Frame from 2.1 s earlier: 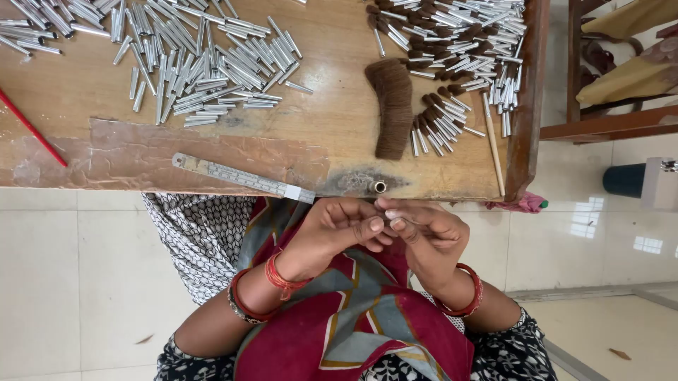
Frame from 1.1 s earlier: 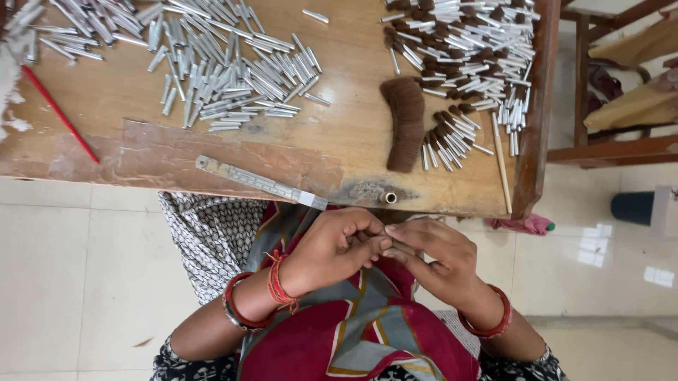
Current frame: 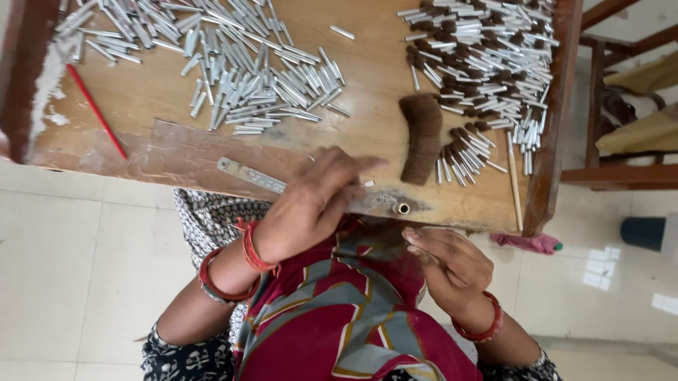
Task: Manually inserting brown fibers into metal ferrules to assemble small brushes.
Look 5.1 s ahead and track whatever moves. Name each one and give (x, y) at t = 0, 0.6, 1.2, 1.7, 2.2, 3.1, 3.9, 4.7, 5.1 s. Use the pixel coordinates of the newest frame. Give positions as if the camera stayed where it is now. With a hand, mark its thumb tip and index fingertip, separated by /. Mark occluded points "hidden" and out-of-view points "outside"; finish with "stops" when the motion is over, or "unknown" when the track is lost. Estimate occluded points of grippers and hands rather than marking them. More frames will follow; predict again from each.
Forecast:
small brown fiber tuft: (409, 239) (409, 246) (402, 238) (403, 242) (411, 241) (409, 236) (404, 240) (378, 207) (391, 212)
silver metal ferrule: (367, 184) (399, 241) (389, 231) (390, 235) (389, 231) (389, 228) (389, 228) (362, 193) (372, 194)
thin wooden stick: (515, 181) (515, 181) (515, 181) (515, 181) (515, 181) (515, 181) (515, 181) (524, 177) (436, 236)
left hand: (355, 192)/(375, 164) (390, 230)/(389, 226) (383, 225)/(378, 220) (381, 230)/(377, 224) (380, 228)/(377, 220) (382, 231)/(378, 221) (385, 234)/(388, 220) (360, 197)/(358, 189) (369, 196)/(368, 188)
right hand: (418, 247)/(416, 234) (412, 246)/(417, 239) (407, 243)/(403, 229) (404, 247)/(403, 228) (401, 256)/(418, 209) (403, 254)/(419, 228) (404, 240)/(411, 227) (514, 181)/(532, 159) (427, 240)/(414, 221)

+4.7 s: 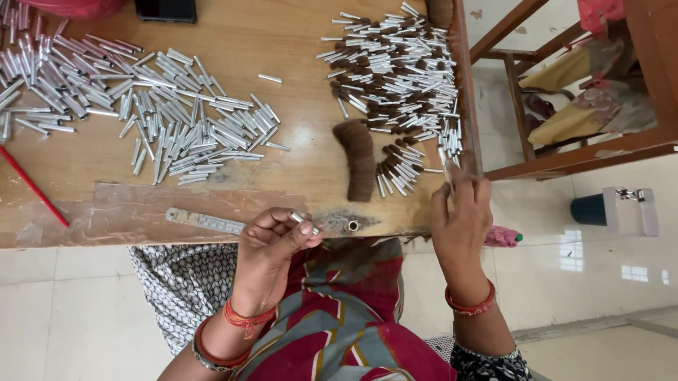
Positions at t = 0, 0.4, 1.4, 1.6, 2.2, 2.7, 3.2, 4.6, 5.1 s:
small brown fiber tuft: (323, 234) (336, 236) hidden hidden (344, 242) (346, 245) (340, 251) (289, 241) (312, 240)
silver metal ferrule: (305, 223) (316, 222) (314, 217) (329, 226) (343, 248) (345, 251) (342, 255) (303, 243) (310, 246)
thin wooden stick: (449, 182) (383, 250) (418, 214) (443, 181) stops
left hand: (303, 228)/(301, 220) (313, 225)/(311, 217) (315, 226)/(313, 214) (325, 238)/(324, 226) (340, 259)/(340, 251) (345, 263)/(343, 254) (333, 272)/(327, 264) (256, 251)/(254, 232) (308, 257)/(308, 246)
right hand: (443, 187)/(452, 165) (377, 256)/(358, 240) (411, 227)/(399, 199) (442, 191)/(443, 165) (349, 250)/(349, 242) (353, 248)/(354, 245) (346, 260)/(344, 254) (312, 253)/(299, 241) (332, 257)/(330, 247)

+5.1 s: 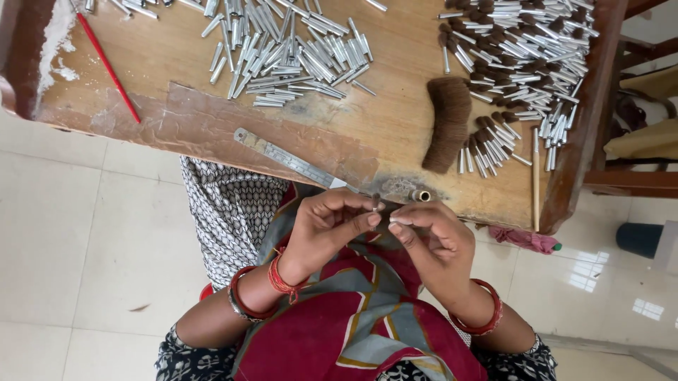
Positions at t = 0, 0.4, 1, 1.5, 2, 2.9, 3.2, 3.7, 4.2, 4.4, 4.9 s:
small brown fiber tuft: (380, 205) (389, 215) (395, 218) (398, 225) (399, 226) (399, 224) (397, 221) (395, 213) (409, 224) (411, 231) (491, 220)
silver metal ferrule: (376, 211) (393, 222) (398, 228) (403, 233) (402, 234) (402, 234) (400, 230) (405, 234) (412, 233) (417, 238) hidden
left hand: (371, 220)/(374, 209) (384, 236)/(385, 225) (384, 240)/(388, 227) (389, 245)/(390, 234) (388, 246)/(390, 235) (388, 245)/(390, 234) (389, 241)/(389, 228) (376, 213)/(379, 203) (399, 243)/(400, 233) (404, 248)/(404, 237) (379, 200)/(372, 200)
right hand: (396, 228)/(398, 217) (399, 221)/(395, 212) (418, 226)/(413, 212) (409, 234)/(411, 223) (407, 232)/(410, 225) (424, 234)/(411, 222) (416, 237)/(419, 220) (405, 245)/(410, 232) (418, 238)/(418, 224) (413, 241)/(412, 233) (502, 217)/(510, 215)

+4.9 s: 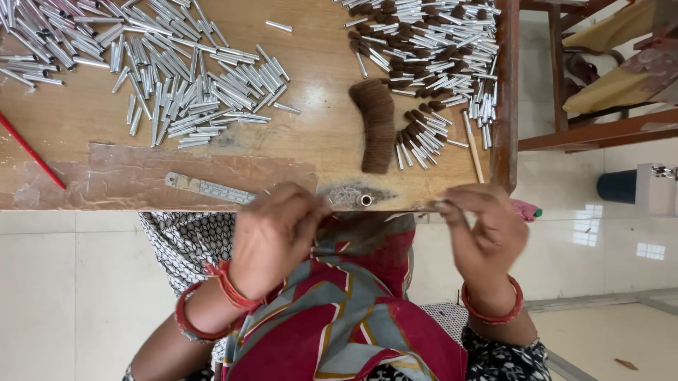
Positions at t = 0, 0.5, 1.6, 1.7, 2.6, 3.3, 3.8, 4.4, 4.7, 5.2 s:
small brown fiber tuft: (432, 205) (372, 188) (383, 204) (382, 199) (371, 225) (360, 220) (371, 233) (382, 204) (382, 204) (375, 204)
left hand: (322, 210)/(315, 211) (350, 166)/(346, 153) (378, 166)/(384, 153) (386, 166)/(384, 153) (363, 237)/(362, 221) (341, 219)/(338, 216) (367, 234)/(368, 235) (364, 212)/(361, 190) (364, 213)/(368, 193) (363, 214)/(369, 195)
right hand: (442, 201)/(448, 197) (388, 196)/(380, 186) (392, 214)/(389, 207) (394, 213)/(388, 198) (379, 230)/(376, 222) (396, 252)/(406, 247) (373, 244)/(378, 228) (392, 211)/(393, 205) (393, 209)/(392, 201) (381, 214)/(382, 197)

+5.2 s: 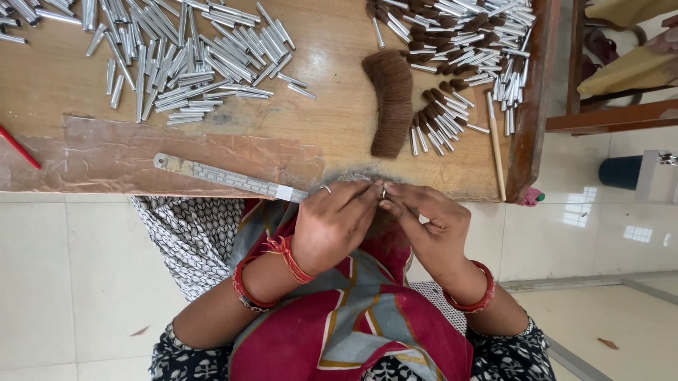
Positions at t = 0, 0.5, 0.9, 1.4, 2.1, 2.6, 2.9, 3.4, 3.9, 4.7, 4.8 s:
small brown fiber tuft: (386, 194) (399, 194) (395, 196) (385, 195) (383, 189) (379, 190) (379, 189) (388, 191) (382, 224) (364, 228) (365, 229)
small brass cup mold: (380, 194) (373, 205) (377, 211) (383, 208) (380, 204) (375, 202) (375, 201) (375, 206) (361, 208) stops
left hand: (372, 204)/(380, 184) (370, 210)/(368, 161) (370, 211)/(364, 160) (373, 217)/(371, 182) (378, 208)/(369, 185) (366, 200)/(363, 185) (364, 200)/(363, 186) (376, 221)/(366, 200) (370, 230)/(377, 232) (363, 234)/(363, 234) (360, 233)/(365, 233)
right hand: (390, 204)/(393, 186) (385, 218)/(392, 190) (382, 217)/(400, 180) (386, 200)/(387, 181) (386, 202)/(381, 178) (382, 208)/(378, 178) (374, 200)/(374, 176) (399, 199)/(397, 192) (393, 231)/(388, 221) (376, 240)/(370, 220) (376, 239)/(370, 224)

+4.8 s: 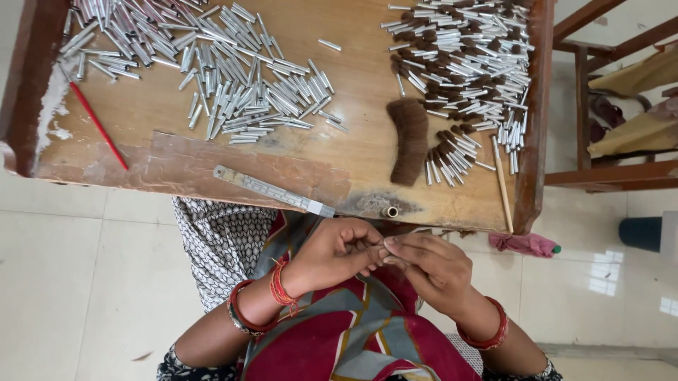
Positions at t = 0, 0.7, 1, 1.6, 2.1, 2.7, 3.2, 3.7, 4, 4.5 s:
small brown fiber tuft: (385, 249) (405, 243) (403, 240) (403, 244) (404, 249) (396, 246) (409, 255) (409, 255) (418, 250) (423, 226)
silver metal ferrule: hidden hidden hidden (394, 241) (396, 246) (386, 240) (386, 245) (390, 246) (399, 241) (404, 221)
left hand: (380, 252)/(384, 253) (330, 138)/(330, 122) (332, 137)/(332, 128) (382, 232)/(384, 224) (384, 237)/(386, 234) (374, 234)/(375, 229) (376, 241)/(376, 233) (380, 244)/(381, 238) (386, 238)/(387, 233) (395, 221)/(395, 214)
right hand: (394, 259)/(390, 242) (415, 246)/(409, 235) (410, 244)/(406, 234) (411, 247)/(415, 239) (406, 251)/(410, 241) (399, 251)/(399, 234) (396, 260)/(410, 221) (409, 264)/(412, 245) (414, 258)/(423, 237) (412, 239)/(429, 211)

